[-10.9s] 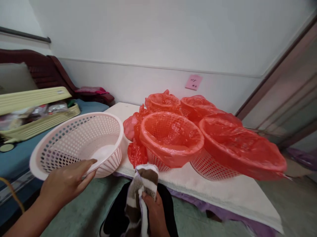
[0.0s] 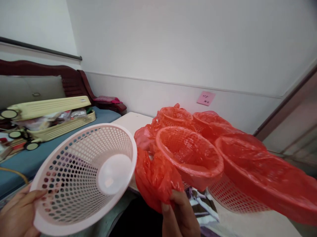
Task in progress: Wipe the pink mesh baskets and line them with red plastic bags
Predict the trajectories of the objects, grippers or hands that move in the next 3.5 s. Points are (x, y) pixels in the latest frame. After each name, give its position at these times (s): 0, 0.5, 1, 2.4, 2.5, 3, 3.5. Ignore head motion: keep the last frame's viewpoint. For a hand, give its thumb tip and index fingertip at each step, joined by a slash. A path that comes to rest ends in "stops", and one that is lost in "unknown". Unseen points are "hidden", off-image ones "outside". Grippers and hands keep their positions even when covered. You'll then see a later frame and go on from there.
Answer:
pale pink mesh basket: hidden hidden (111, 168) (119, 156) (119, 155) (121, 152) (122, 152)
red plastic bag: (157, 179) (155, 183) (128, 126) (135, 138) stops
right hand: (166, 200)/(165, 196) (159, 204)/(157, 205) (129, 185)/(125, 182) (122, 174)/(124, 178) (122, 172)/(125, 176) (119, 180)/(121, 180) (120, 178)/(121, 180)

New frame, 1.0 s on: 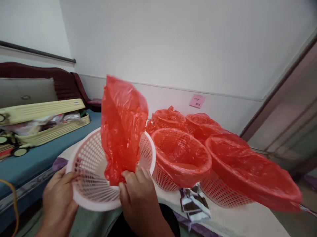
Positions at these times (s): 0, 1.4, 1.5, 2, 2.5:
pale pink mesh basket: (106, 170) (115, 158) (115, 157) (117, 155) (117, 154)
red plastic bag: (123, 128) (130, 140) stops
left hand: (83, 170)/(77, 165) (102, 168)/(107, 166) (102, 167)/(107, 165) (110, 174)/(114, 172) (111, 173)/(114, 171)
right hand: (125, 184)/(121, 182) (117, 175)/(120, 179) (118, 173)/(121, 177) (114, 181)/(116, 181) (115, 179)/(117, 181)

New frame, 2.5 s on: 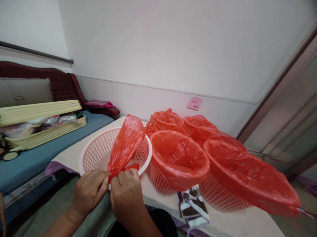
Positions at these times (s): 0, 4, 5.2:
red plastic bag: (126, 145) (116, 170) (103, 160)
left hand: (107, 178)/(111, 177) (96, 168)/(100, 169) (77, 171)/(76, 168)
right hand: (111, 185)/(113, 187) (128, 181)/(121, 181) (135, 184)/(128, 181)

